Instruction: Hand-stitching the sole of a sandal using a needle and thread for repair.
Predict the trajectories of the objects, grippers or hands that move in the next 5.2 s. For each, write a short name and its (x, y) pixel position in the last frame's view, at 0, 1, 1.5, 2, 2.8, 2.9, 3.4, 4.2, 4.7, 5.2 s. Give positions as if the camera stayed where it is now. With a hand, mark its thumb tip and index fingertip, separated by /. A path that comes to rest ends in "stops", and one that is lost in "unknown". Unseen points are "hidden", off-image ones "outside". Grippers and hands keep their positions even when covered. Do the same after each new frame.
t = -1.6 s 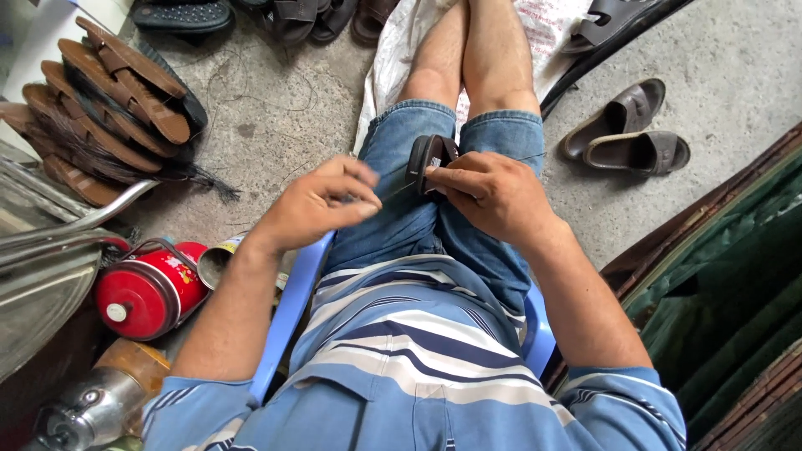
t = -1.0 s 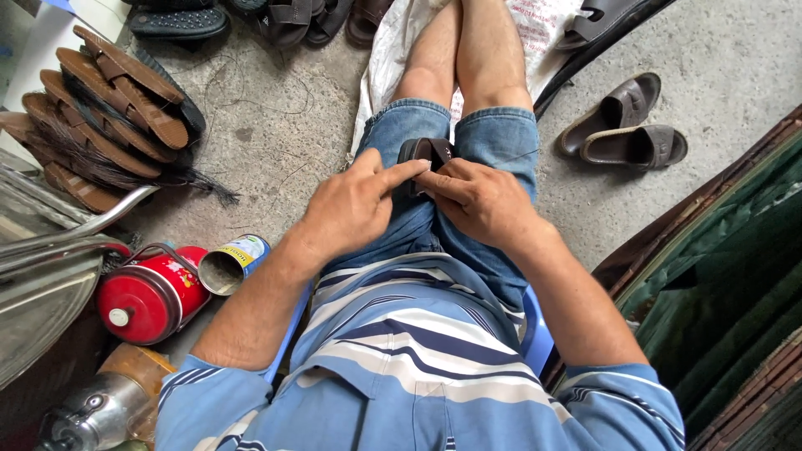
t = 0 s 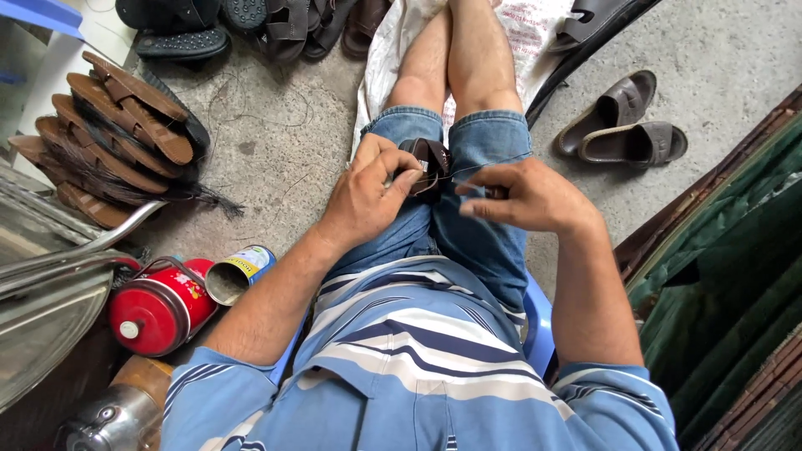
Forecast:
dark brown slide sandal: (427, 160) (423, 154) (425, 161) (419, 177) (409, 173) (408, 173) (413, 174) (418, 172) (419, 173) (413, 170)
stitching awl with wooden handle: (486, 192) (469, 167) hidden hidden (422, 192) (420, 190) (427, 193) (422, 194) (411, 193) (409, 186)
left hand: (417, 175)/(419, 168) (423, 173)/(423, 163) (414, 188)/(413, 184) (401, 220)/(402, 215) (340, 226)/(358, 231) (333, 223)/(350, 202) (352, 188)/(371, 173) (400, 206)/(404, 159) (407, 206)/(408, 158) (362, 221)/(369, 213)
right hand: (460, 212)/(459, 191) (438, 163)/(439, 161) (433, 179)/(429, 189) (506, 184)/(497, 171) (413, 195)/(406, 189) (412, 191)/(407, 185) (417, 206)/(416, 187) (435, 198)/(407, 187) (429, 197)/(412, 193) (428, 191)/(413, 184)

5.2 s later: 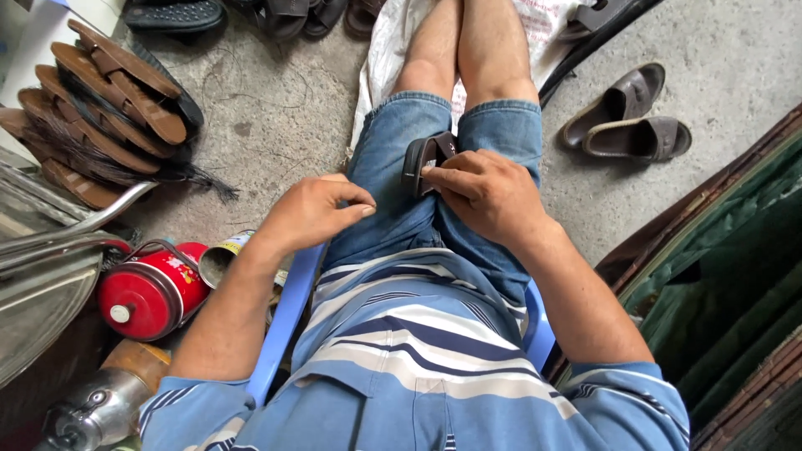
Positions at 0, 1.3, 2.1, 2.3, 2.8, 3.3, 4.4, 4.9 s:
stitching awl with wooden handle: (420, 177) (475, 190) (687, 139) (601, 150) (429, 173) (433, 183) hidden (422, 182)
thin dark sewing thread: hidden (442, 183) (801, 122) hidden hidden hidden hidden hidden
left hand: (369, 211)/(376, 203) (427, 188)/(430, 179) (399, 212)/(399, 193) (386, 204)/(394, 182) (353, 214)/(369, 210) (369, 183)/(386, 167) (416, 196)/(420, 153) (378, 213)/(384, 205)
right hand: (439, 183)/(425, 175) (454, 206)/(445, 159) (755, 90)/(749, 67) (509, 162)/(504, 134) (420, 176)/(411, 163) (428, 186)/(420, 173) (447, 192)/(420, 180) (442, 193)/(430, 184)

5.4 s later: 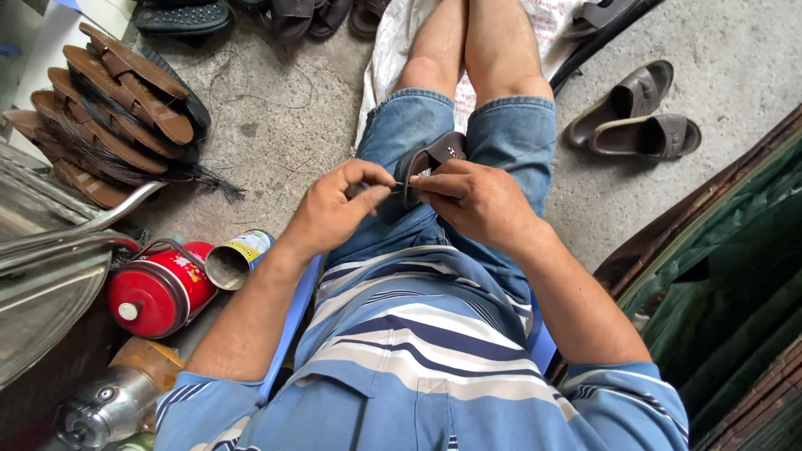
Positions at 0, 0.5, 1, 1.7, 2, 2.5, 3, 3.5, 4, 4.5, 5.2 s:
stitching awl with wooden handle: (406, 184) (433, 185) (466, 187) hidden hidden hidden hidden (428, 185) hidden hidden (417, 180)
thin dark sewing thread: (396, 187) (415, 185) (437, 183) hidden hidden hidden hidden hidden hidden hidden hidden
left hand: (387, 193)/(387, 179) (383, 203)/(408, 182) (417, 187)/(419, 179) (400, 213)/(406, 209) (381, 202)/(386, 180) (360, 229)/(377, 210) (372, 193)/(383, 173) (394, 195)/(404, 150) (405, 196)/(412, 155) (408, 198)/(413, 157) (392, 195)/(390, 179)
right hand: (427, 196)/(411, 184) (458, 207)/(424, 182) (445, 204)/(431, 160) (621, 106)/(592, 115) (481, 170)/(474, 148) (418, 176)/(410, 167) (428, 189)/(418, 175) (449, 191)/(422, 177) (445, 188)/(416, 174) (442, 197)/(415, 185) (439, 190)/(422, 178)

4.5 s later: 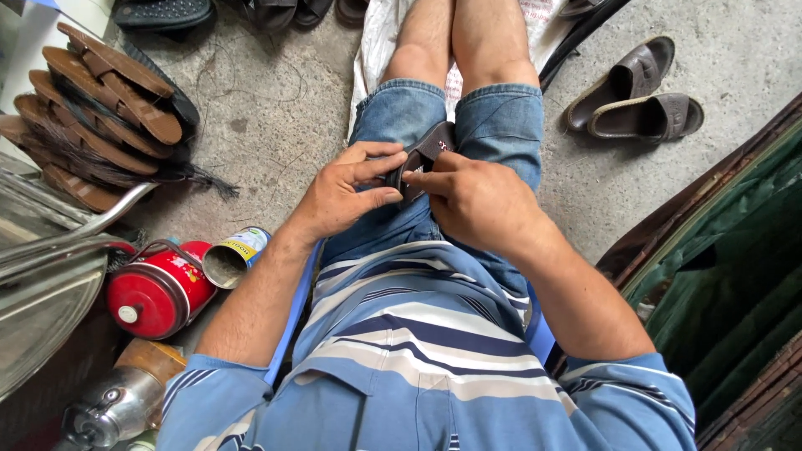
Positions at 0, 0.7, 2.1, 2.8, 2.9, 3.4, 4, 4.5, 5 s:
dark brown slide sandal: (424, 159) (417, 160) (421, 160) (429, 154) (426, 161) (436, 154) (433, 167) (424, 180) (417, 178)
stitching awl with wooden handle: hidden (407, 178) hidden hidden hidden (469, 176) (432, 210) (718, 154) (433, 206)
thin dark sewing thread: hidden hidden hidden hidden hidden (441, 179) (416, 211) hidden hidden
left hand: (398, 197)/(402, 155) (383, 194)/(380, 177) (382, 196)/(406, 156) (428, 203)/(433, 157) (421, 202)/(424, 158) (430, 184)/(435, 168) (407, 223)/(413, 220) (376, 236)/(382, 202) (369, 242)/(378, 239)
right hand: (433, 195)/(405, 183) (430, 188)/(412, 177) (425, 196)/(401, 181) (479, 190)/(434, 163) (502, 187)/(459, 156) (487, 195)/(457, 158) (427, 219)/(425, 207) (767, 96)/(763, 104) (425, 202)/(415, 195)

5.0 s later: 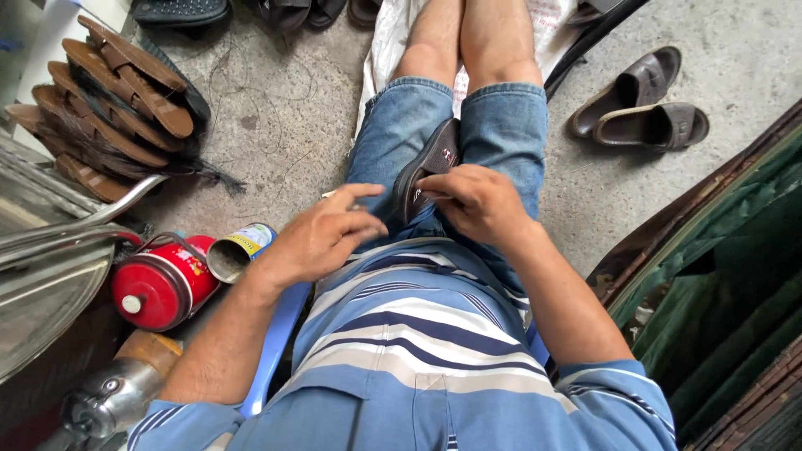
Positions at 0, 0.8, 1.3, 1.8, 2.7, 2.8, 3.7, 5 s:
dark brown slide sandal: (425, 169) (424, 167) (433, 132) (435, 138) (440, 138) (441, 138) (437, 133) (434, 139)
left hand: (375, 230)/(384, 228) (400, 216)/(395, 155) (412, 190)/(410, 145) (384, 178)/(385, 140) (414, 194)/(417, 153) (414, 194)/(417, 152) (417, 189)/(417, 146) (385, 196)/(420, 170)
right hand: (431, 194)/(422, 187) (435, 193)/(430, 183) (448, 203)/(446, 198) (452, 194)/(432, 174) (452, 185)/(422, 174) (451, 185)/(421, 174) (430, 183)/(423, 180) (442, 202)/(418, 184)

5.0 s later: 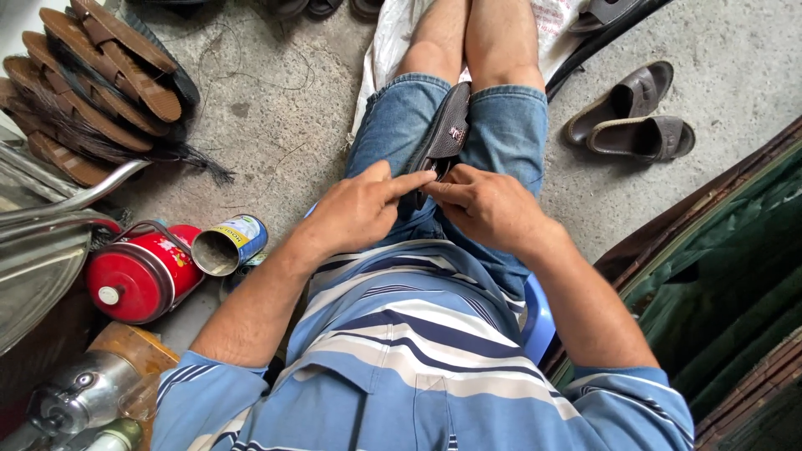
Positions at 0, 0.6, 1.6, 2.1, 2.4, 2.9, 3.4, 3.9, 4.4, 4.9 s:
stitching awl with wooden handle: hidden (483, 192) (453, 181) (440, 176) (442, 181) (438, 186) (431, 188) (424, 191) (417, 193) (415, 199)
thin dark sewing thread: hidden (445, 186) (441, 202) (395, 195) hidden hidden hidden hidden hidden hidden
left hand: (392, 197)/(428, 172) (431, 183)/(436, 179) (388, 201)/(399, 180) (393, 223)/(399, 180) (387, 195)/(401, 172) (391, 178)/(398, 142) (416, 198)/(422, 161) (422, 201)/(422, 158) (377, 217)/(379, 213) (403, 215)/(405, 188)
right hand: (446, 205)/(423, 185) (468, 210)/(457, 166) (486, 174)/(474, 154) (434, 172)/(424, 166) (436, 179)/(431, 172) (453, 190)/(431, 174) (453, 192)/(425, 182) (437, 194)/(429, 189) (434, 203)/(428, 195) (433, 212)/(419, 198)

